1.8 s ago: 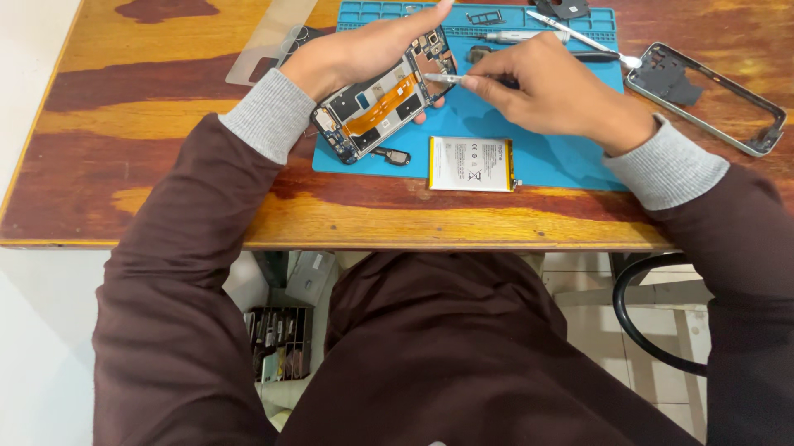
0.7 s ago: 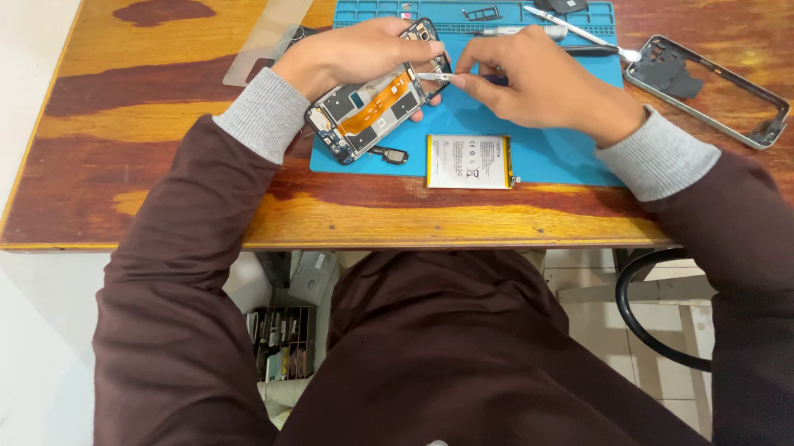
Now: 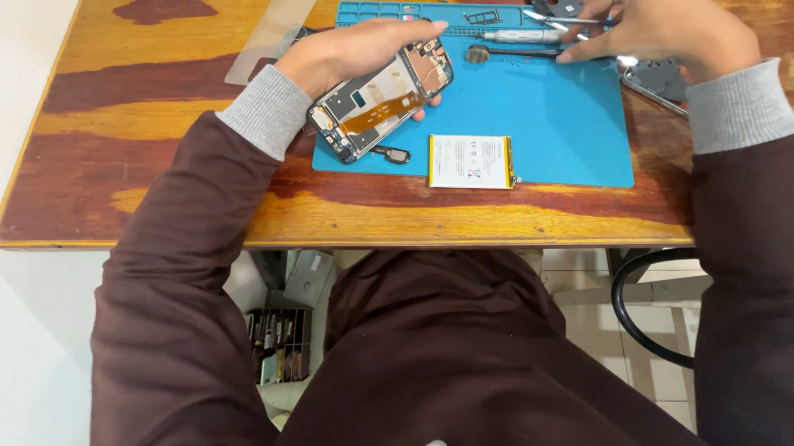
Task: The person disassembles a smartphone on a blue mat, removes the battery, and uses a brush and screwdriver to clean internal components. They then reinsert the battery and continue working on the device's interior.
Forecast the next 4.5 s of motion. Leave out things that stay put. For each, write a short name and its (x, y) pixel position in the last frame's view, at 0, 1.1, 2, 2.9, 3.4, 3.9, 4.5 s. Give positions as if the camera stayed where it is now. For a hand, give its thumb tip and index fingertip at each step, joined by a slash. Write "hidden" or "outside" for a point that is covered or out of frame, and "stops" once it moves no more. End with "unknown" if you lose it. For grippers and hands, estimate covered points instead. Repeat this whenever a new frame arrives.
opened smartphone chassis with orange cable: (381, 99) (381, 90) (380, 96) (401, 62) (425, 56) (438, 53) (440, 54)
blue-handled metal pry blade: (581, 21) (516, 67) (527, 54) (500, 77) (456, 114) (475, 103) (482, 100)
black cleaning brush: (536, 53) (464, 60) (481, 57) (492, 83) stops
left hand: (444, 27)/(441, 80) outside/(442, 54) outside/(451, 62) outside/(457, 2) outside/(478, 11) (443, 71)/(463, 15) (446, 67)/(469, 8)
right hand: (564, 62)/(579, 34) (500, 81)/(488, 56) (522, 71)/(504, 47) (500, 70)/(479, 13) (475, 94)/(430, 52) (479, 96)/(443, 39) (477, 87)/(460, 34)

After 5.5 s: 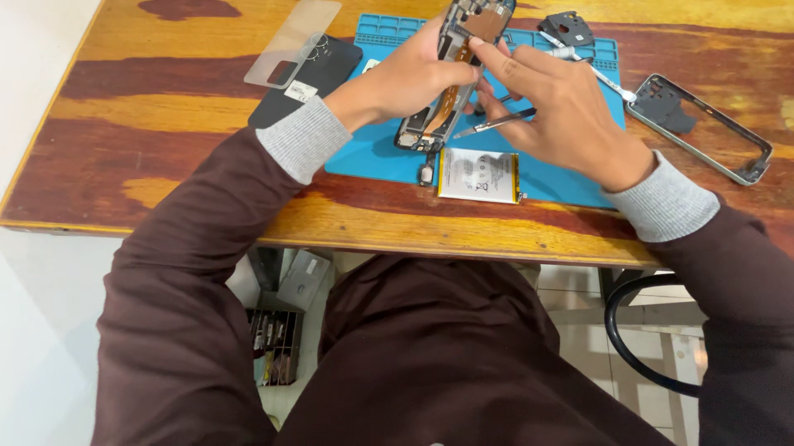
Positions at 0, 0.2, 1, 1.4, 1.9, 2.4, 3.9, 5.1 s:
opened smartphone chassis with orange cable: (455, 72) (455, 74) (447, 75) (405, 78) (401, 83) (404, 83) (407, 86) (413, 80)
blue-handled metal pry blade: (496, 123) (496, 126) (497, 127) (532, 73) (534, 66) (498, 54) (541, 62) (459, 203)
black cleaning brush: (510, 98) (510, 98) (510, 98) (510, 98) (534, 70) (494, 55) (530, 69) (533, 76)
silver battery with yellow edges: (479, 176) (479, 176) (479, 176) (479, 176) (479, 176) (479, 176) (479, 176) (506, 130)
left hand: (478, 77)/(498, 36) (475, 67)/(496, 33) (464, 64)/(489, 44) (439, 27)/(456, 70) outside/(457, 72) outside/(456, 83) (431, 2)/(462, 78) outside/(460, 64)
right hand: (483, 98)/(475, 43) (484, 99)/(475, 43) (483, 117)/(475, 69) (532, 96)/(538, 68) (544, 76)/(548, 62) (509, 62)/(516, 66) (532, 77)/(543, 66) (439, 216)/(416, 166)

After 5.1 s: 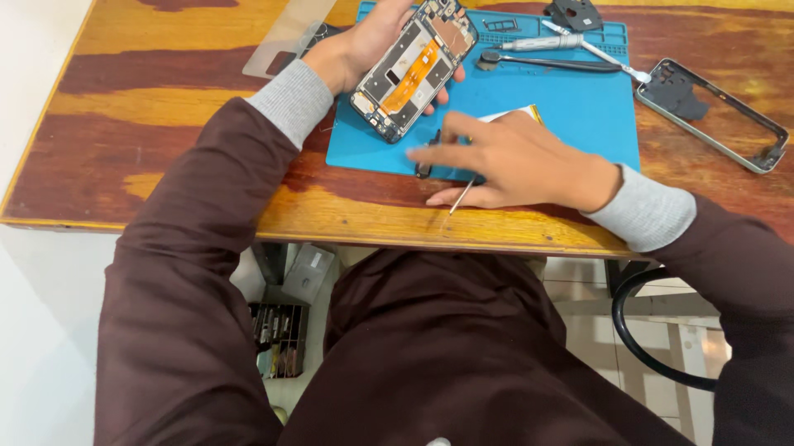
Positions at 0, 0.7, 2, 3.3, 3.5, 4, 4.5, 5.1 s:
opened smartphone chassis with orange cable: (414, 68) (421, 57) (420, 107) stops
blue-handled metal pry blade: (463, 195) (627, 15) (567, 22) (550, 76) stops
black cleaning brush: (550, 63) (550, 63) hidden (575, 7) (568, 13) outside (565, 15) (543, 26)
small black loudspeaker module: (428, 159) (524, 35) (505, 62) (471, 20) (472, 23) (478, 23) (476, 25) (487, 18)
silver battery with yellow edges: (511, 119) (508, 137) stops
left hand: outside/(463, 51) outside/(467, 23) (490, 78)/(499, 31) (451, 10)/(461, 12) (449, 7)/(460, 13) (455, 10)/(464, 12) (461, 7)/(471, 14) (464, 11)/(479, 16)
right hand: (442, 208)/(418, 157) (556, 12)/(549, 41) (517, 34)/(517, 51) (574, 24)/(580, 10) (556, 26)/(561, 12) (576, 16)/(588, 9) (562, 24)/(591, 22) (546, 35)/(577, 33)

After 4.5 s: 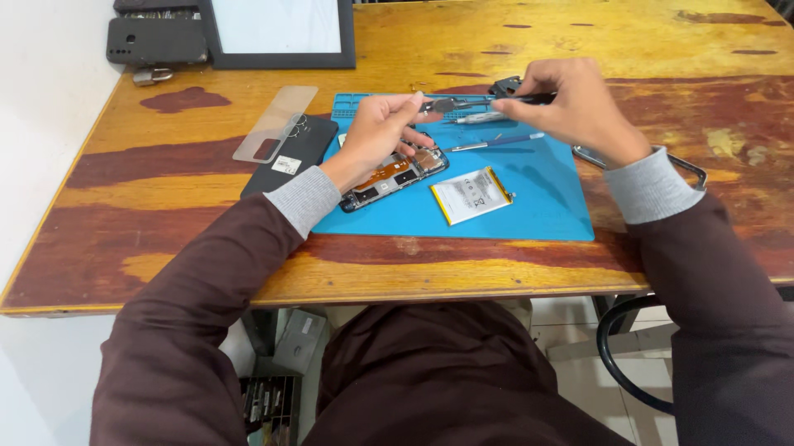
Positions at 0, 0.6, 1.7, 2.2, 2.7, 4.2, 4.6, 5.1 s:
black cleaning brush: (496, 102) (483, 109) (501, 91) (496, 109) (501, 103) (474, 90) (497, 110) (482, 127)
small black loudspeaker module: (434, 107) (443, 102) (438, 114) (436, 119) (442, 124) (420, 82) (357, 132) (412, 131)
left hand: (419, 96)/(430, 99) (421, 98)/(436, 101) (419, 98)/(430, 103) (422, 102)/(435, 111) (424, 105)/(434, 110) (397, 71)/(407, 77) (361, 109)/(354, 112) (401, 121)/(397, 118)
right hand: (501, 105)/(523, 102) (490, 113)/(515, 110) (509, 98)/(529, 100) (509, 112)/(528, 111) (509, 102)/(530, 107) (491, 96)/(502, 97) (511, 112)/(525, 106) (462, 134)/(470, 115)

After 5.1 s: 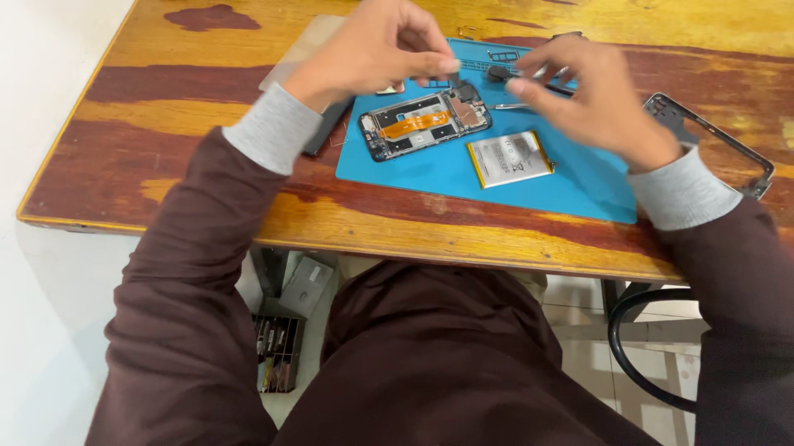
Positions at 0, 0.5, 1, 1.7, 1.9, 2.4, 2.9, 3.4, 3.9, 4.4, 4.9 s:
opened smartphone chassis with orange cable: (424, 123) (424, 123) (435, 128) (449, 76) (449, 78) (439, 80) (440, 85) (442, 87) (467, 82) (512, 67) (509, 64)
small black loudspeaker module: (462, 84) (526, 72) (553, 48) (467, 137) (460, 145) (446, 148) (443, 148) (442, 148) (454, 143) (500, 90) (498, 90)
left hand: (451, 71)/(446, 68) (489, 116)/(468, 106) (451, 156)/(410, 108) (459, 43)/(474, 44) (443, 27)/(476, 39) (377, 26)/(463, 32) (384, 26)/(462, 40) (384, 23)/(466, 39) (414, 24)/(476, 55) (493, 80)/(500, 70) (487, 77)/(492, 67)
right hand: (515, 93)/(526, 72) (532, 66)/(532, 65) (550, 53)/(559, 38) (490, 130)/(485, 122) (477, 139)/(474, 132) (467, 142)/(465, 136) (463, 140)/(469, 137) (454, 148)/(474, 136) (470, 136)/(467, 131) (525, 71)/(507, 82) (541, 64)/(508, 83)

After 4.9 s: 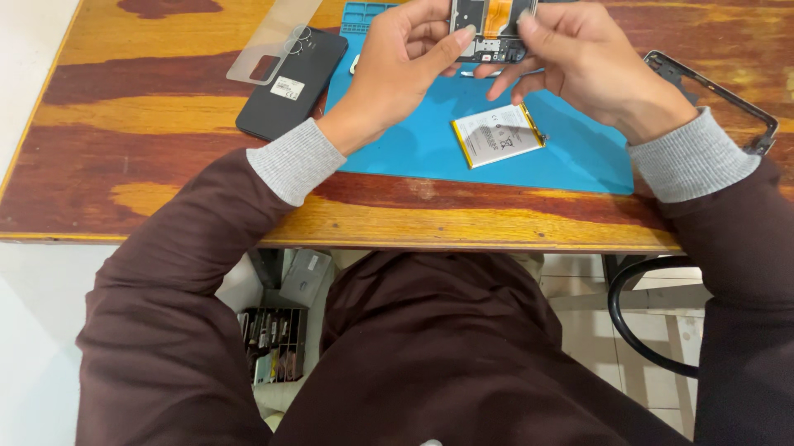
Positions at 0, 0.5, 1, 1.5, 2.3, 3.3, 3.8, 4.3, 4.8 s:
opened smartphone chassis with orange cable: (491, 19) (493, 17) (503, 15) (481, 13) (440, 125) (447, 137) stops
small black loudspeaker module: (481, 51) (484, 54) (488, 51) (469, 43) (376, 125) (386, 135) stops
silver battery with yellow edges: (499, 135) (499, 135) (499, 135) (499, 135) (582, 99) (584, 106) stops
silver precision screwdriver: (536, 31) (536, 31) (536, 31) (536, 31) (536, 31) (542, 21) outside outside outside
left hand: (468, 36)/(474, 24) (477, 44)/(476, 22) (468, 25)/(480, 30) (457, 20)/(466, 10) (394, 109)/(423, 87) (392, 162)/(403, 103) (423, 76)/(416, 49) (480, 33)/(466, 8) outside
right hand: (528, 17)/(493, 41) (508, 46)/(487, 41) (517, 34)/(498, 37) (505, 80)/(506, 90) (597, 118)/(596, 66) (540, 29)/(536, 17) outside outside outside

